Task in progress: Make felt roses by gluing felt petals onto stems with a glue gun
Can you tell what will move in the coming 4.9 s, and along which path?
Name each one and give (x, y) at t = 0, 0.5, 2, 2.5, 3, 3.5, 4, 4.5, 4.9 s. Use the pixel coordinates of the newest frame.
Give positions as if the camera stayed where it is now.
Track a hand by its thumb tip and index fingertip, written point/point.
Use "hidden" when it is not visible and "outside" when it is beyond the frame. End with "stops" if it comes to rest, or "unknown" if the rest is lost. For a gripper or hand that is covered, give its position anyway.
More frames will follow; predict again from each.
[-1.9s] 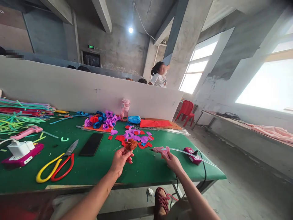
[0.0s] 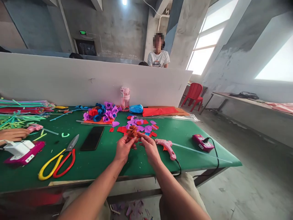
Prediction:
brown felt rose on a stem: (132, 133) (135, 133) (136, 133) (140, 130) (137, 132) (136, 132) (136, 134) (139, 131) (137, 133)
left hand: (137, 138)/(136, 135) (138, 138)/(137, 135) (140, 139)/(140, 137) (135, 136)/(134, 135) (136, 137)/(136, 135) (134, 136)/(132, 138) (133, 135)/(130, 137) (138, 138)/(138, 137) (138, 139)/(138, 137)
right hand: (141, 138)/(137, 134) (141, 138)/(137, 134) (139, 138)/(137, 138) (144, 134)/(142, 135) (140, 136)/(140, 139) (140, 137)/(140, 139) (138, 139)/(139, 141) (143, 136)/(143, 140) (140, 138)/(141, 140)

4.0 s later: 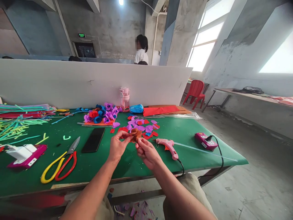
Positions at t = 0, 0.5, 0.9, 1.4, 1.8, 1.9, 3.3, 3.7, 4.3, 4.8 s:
brown felt rose on a stem: (136, 134) (139, 132) (137, 133) (136, 135) (139, 132) (138, 132) (137, 133) (136, 134) (141, 130) (136, 136)
left hand: (133, 136)/(131, 138) (138, 138)/(139, 138) (138, 139)/(138, 138) (137, 139)/(136, 133) (137, 139)/(136, 135) (138, 139)/(137, 135) (132, 138)/(135, 136) (132, 138)/(134, 138) (132, 138)/(132, 137) (139, 142)/(139, 137)
right hand: (138, 139)/(139, 142) (143, 137)/(144, 140) (140, 138)/(141, 141) (139, 139)/(139, 142) (142, 138)/(143, 140) (141, 138)/(142, 140) (140, 139)/(141, 140) (140, 140)/(140, 140) (145, 136)/(145, 136) (140, 141)/(139, 139)

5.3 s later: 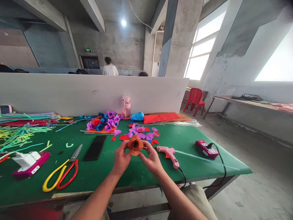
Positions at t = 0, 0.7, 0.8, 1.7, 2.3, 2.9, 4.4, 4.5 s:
left hand: (134, 149)/(133, 145) (140, 148)/(139, 143) (139, 148)/(139, 144) (141, 150)/(140, 147) (137, 147)/(135, 144) (134, 147)/(133, 146) (138, 149)/(137, 148) (138, 149)/(137, 148)
right hand: (138, 153)/(138, 144) (142, 150)/(143, 142) (146, 145)/(146, 144) (144, 146)/(144, 148) (146, 143)/(146, 147) (140, 148)/(139, 152) (146, 145)/(146, 149) (145, 145)/(146, 149)

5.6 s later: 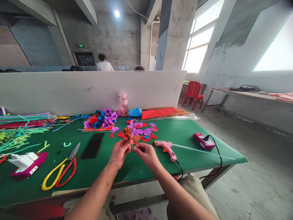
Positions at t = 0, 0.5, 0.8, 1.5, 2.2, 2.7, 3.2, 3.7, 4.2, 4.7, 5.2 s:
brown felt rose on a stem: (128, 134) (134, 128) (134, 143) (137, 158) (136, 160) (138, 160) (135, 161) (133, 153) (140, 159) (140, 159) (143, 159)
left hand: (132, 141)/(130, 143) (137, 141)/(139, 141) (141, 162)/(143, 157) (144, 172)/(144, 169) (142, 170)/(142, 168) (142, 171)/(143, 169) (140, 168)/(141, 167) (134, 159)/(135, 161) (141, 162)/(140, 165) (140, 163)/(141, 165) (141, 165)/(143, 166)
right hand: (133, 148)/(134, 152) (135, 145)/(136, 149) (137, 168)/(137, 168) (141, 178)/(140, 178) (227, 217)/outside (220, 218)/outside (176, 174)/(173, 170) (154, 166)/(147, 168) (149, 176)/(150, 169) (152, 176)/(151, 170) (155, 168)/(154, 167)

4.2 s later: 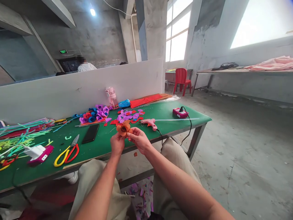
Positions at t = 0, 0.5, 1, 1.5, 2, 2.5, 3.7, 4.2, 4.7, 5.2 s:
brown felt rose on a stem: (123, 129) (124, 129) (126, 129) (126, 129) (120, 127) (127, 128) (133, 134) (132, 134) (131, 133) (132, 135)
left hand: (126, 133)/(127, 136) (126, 133)/(127, 136) (127, 135)/(129, 136) (127, 135)/(129, 136) (126, 132)/(126, 131) (132, 137)/(133, 138) (138, 142)/(135, 145) stops
right hand: (127, 134)/(130, 132) (129, 133)/(131, 133) (132, 130)/(134, 132) (133, 129)/(134, 132) (133, 127)/(131, 133) (133, 132)/(131, 129) (138, 134)/(137, 135) (139, 131)/(137, 132) (135, 133)/(135, 130) (134, 132)/(134, 131)

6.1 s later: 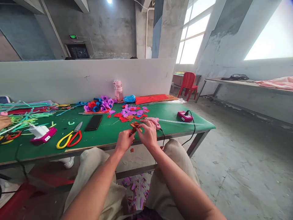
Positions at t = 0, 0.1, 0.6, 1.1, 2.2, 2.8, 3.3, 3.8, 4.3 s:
left hand: (136, 133)/(136, 135) (136, 133)/(136, 136) (137, 132)/(136, 135) (135, 130)/(136, 130) (137, 129)/(136, 125) stops
right hand: (138, 128)/(137, 128) (138, 129)/(137, 128) (143, 127)/(142, 126) (133, 130)/(134, 127) (137, 128)/(137, 126) (138, 127)/(139, 129) (147, 120)/(141, 126) (142, 124)/(141, 129) (146, 122)/(142, 125)

